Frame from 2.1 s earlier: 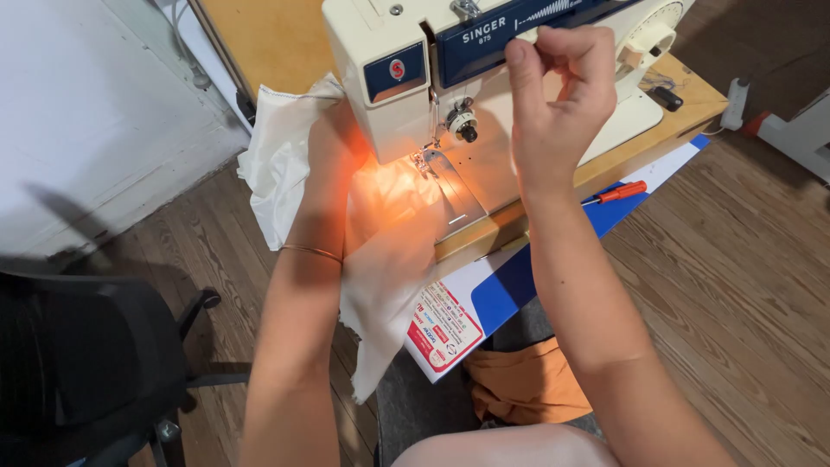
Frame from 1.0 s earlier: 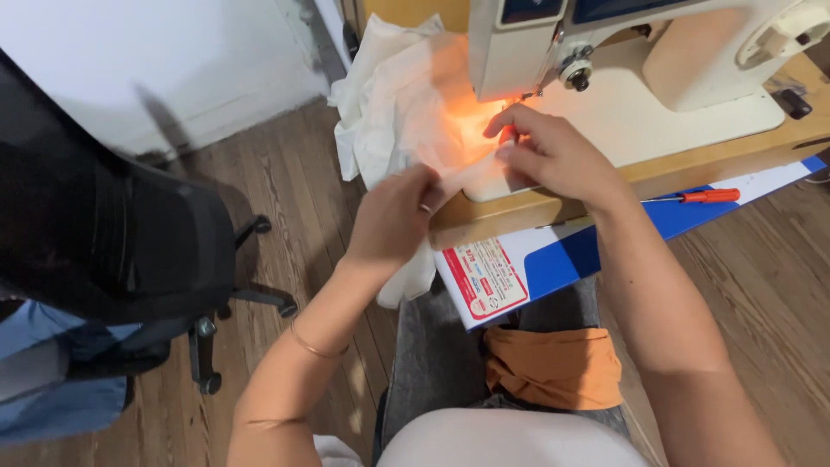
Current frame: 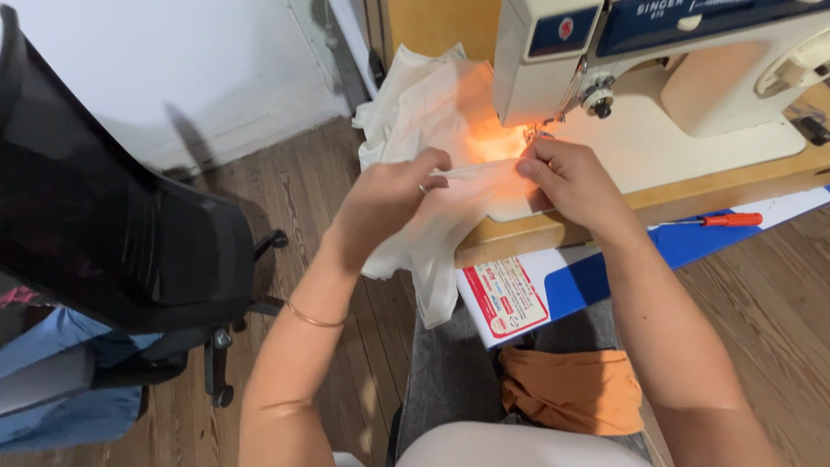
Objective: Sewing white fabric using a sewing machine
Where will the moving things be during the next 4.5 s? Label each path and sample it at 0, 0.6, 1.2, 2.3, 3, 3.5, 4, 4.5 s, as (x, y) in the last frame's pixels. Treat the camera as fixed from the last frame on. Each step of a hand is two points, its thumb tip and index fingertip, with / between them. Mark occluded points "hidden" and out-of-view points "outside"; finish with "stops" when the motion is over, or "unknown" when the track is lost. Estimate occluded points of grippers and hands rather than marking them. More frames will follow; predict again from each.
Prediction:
white fabric: (434, 175) (436, 181) (439, 175) (445, 177) (430, 147) (439, 142) (466, 206) (482, 195)
left hand: (441, 182)/(446, 170) (421, 177)/(448, 177) (422, 149)/(447, 170) (459, 156)/(460, 135) (461, 181)/(483, 201) (472, 186)/(475, 198) (525, 176)/(530, 168) (513, 128)/(487, 98)
right hand: (520, 161)/(525, 179) (517, 164)/(517, 169) (511, 175)/(517, 185) (512, 177)/(525, 194) (519, 178)/(502, 162) (510, 187)/(508, 182) (561, 225)/(554, 224) (582, 221)/(560, 223)

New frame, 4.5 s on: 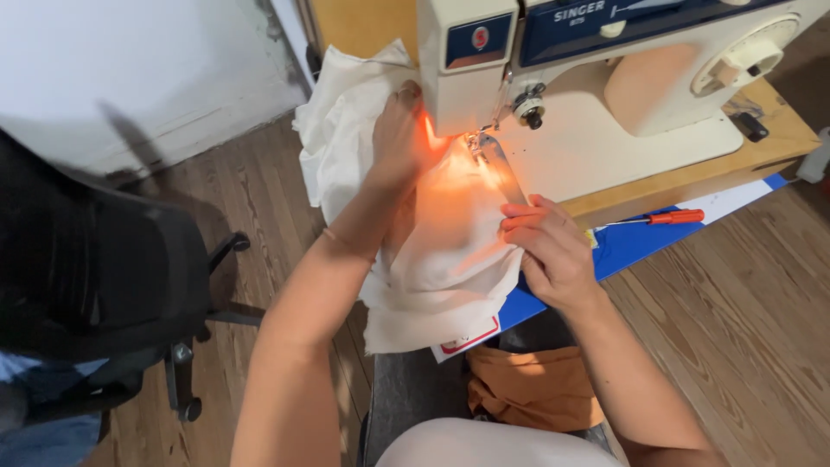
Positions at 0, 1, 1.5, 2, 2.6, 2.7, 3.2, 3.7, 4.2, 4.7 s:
left hand: (460, 131)/(431, 100) (426, 122)/(443, 97) (427, 122)/(442, 104) (441, 116)/(452, 93) (450, 94)/(442, 84) (457, 101)/(451, 85) (455, 104)/(453, 101) (445, 94)/(447, 93) (443, 91)/(442, 88) (443, 84)/(443, 84)
right hand: (525, 240)/(505, 240) (517, 227)/(493, 233) (504, 225)/(490, 229) (505, 221)/(491, 224) (503, 222)/(496, 220) (502, 224)/(496, 220) (502, 224)/(500, 218) (501, 213)/(497, 213) (504, 206)/(495, 207) (508, 203)/(492, 204)

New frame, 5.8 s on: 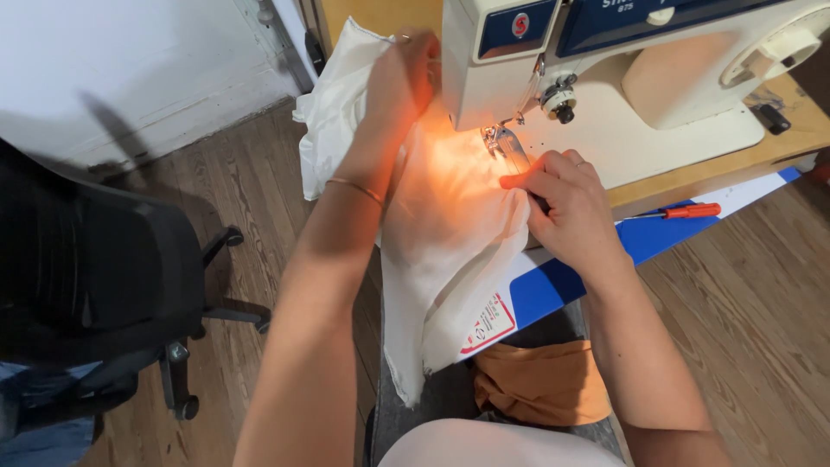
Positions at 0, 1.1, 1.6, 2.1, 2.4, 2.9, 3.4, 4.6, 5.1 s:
white fabric: (428, 195) (425, 208) (426, 241) (406, 225) (406, 216) (410, 219) (412, 224) (427, 219) (450, 207)
left hand: (427, 67)/(430, 62) (407, 221)/(407, 211) (452, 222)/(454, 216) (405, 222)/(417, 210) (387, 212)/(400, 212) (400, 205)/(425, 195) (412, 195)/(417, 185) (515, 294)/(550, 296) (477, 132)/(455, 106)
right hand: (529, 190)/(502, 186) (497, 189)/(489, 162) (486, 190)/(484, 191) (484, 192)/(472, 185) (485, 193)/(474, 179) (482, 190)/(483, 193) (477, 202)/(482, 206) (529, 248)/(517, 239) (556, 241)/(524, 252)

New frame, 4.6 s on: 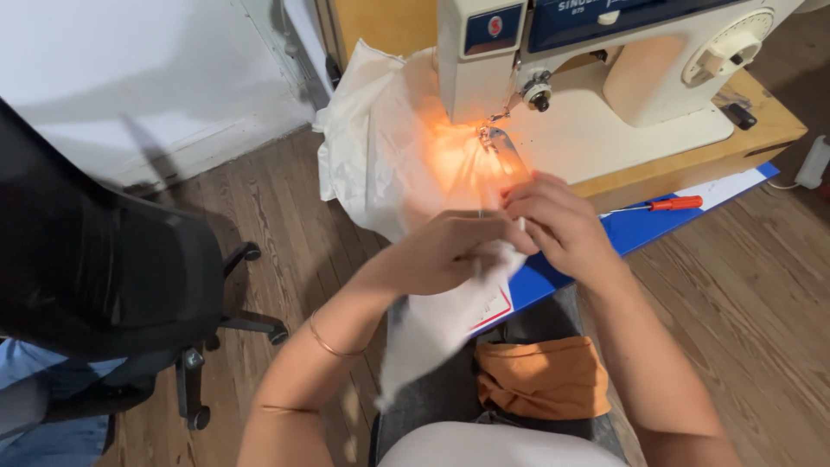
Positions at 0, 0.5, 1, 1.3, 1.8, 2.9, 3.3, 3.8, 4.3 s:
white fabric: (421, 195) (446, 196) (439, 203) (435, 202) (437, 202) (442, 201) (442, 198) (440, 192) (438, 200)
left hand: (497, 256)/(526, 254) (471, 135)/(452, 113) (460, 138)/(454, 94) (457, 138)/(453, 86) (451, 124)/(457, 93) (445, 119)/(460, 81) (461, 104)/(464, 77) (454, 90)/(454, 86) (435, 88)/(439, 87)
right hand: (511, 221)/(501, 215) (536, 216)/(508, 228) (533, 214)/(507, 225) (528, 215)/(504, 222) (530, 211)/(504, 218) (522, 204)/(507, 208) stops

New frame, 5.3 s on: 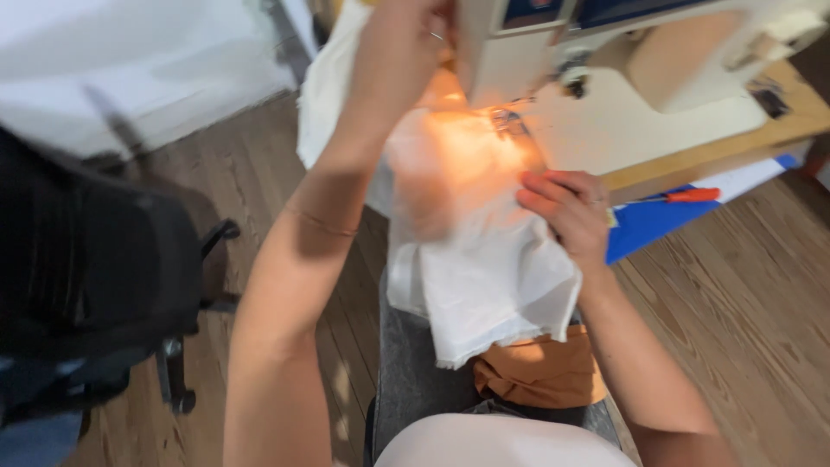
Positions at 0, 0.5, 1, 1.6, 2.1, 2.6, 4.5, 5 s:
white fabric: (447, 188) (449, 160) (468, 159) (435, 149) (459, 179) (457, 176) (467, 174) (479, 180)
left hand: (431, 45)/(454, 33) (732, 6)/outside outside (642, 44)/(677, 56) (487, 110)/(456, 102) (439, 90)/(452, 82) (680, 98)/(708, 91) (812, 20)/(797, 30)
right hand: (533, 218)/(521, 196) (560, 207)/(530, 201) (548, 210)/(541, 209) (542, 200)/(529, 197) (555, 210)/(532, 203) (547, 199)/(525, 198) (634, 178)/(630, 158) (555, 225)/(529, 184)

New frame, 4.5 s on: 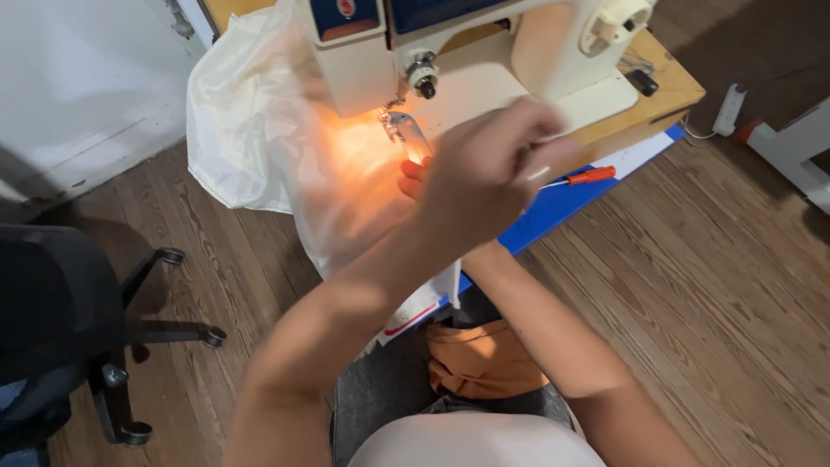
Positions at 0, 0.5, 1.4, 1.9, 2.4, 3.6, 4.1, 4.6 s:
left hand: (488, 102)/(513, 93) (612, 17)/(621, 24) (355, 108)/(346, 95) (345, 112)/(353, 84) (342, 114)/(359, 80) (348, 81)/(360, 76) (343, 74)/(348, 75) (338, 70)/(336, 69)
right hand: (497, 175)/(495, 156) (430, 228)/(405, 191) (417, 189)/(400, 189) (412, 182)/(399, 185) (404, 182)/(395, 177) (410, 173)/(393, 168) (415, 170)/(392, 159) (421, 182)/(388, 154)

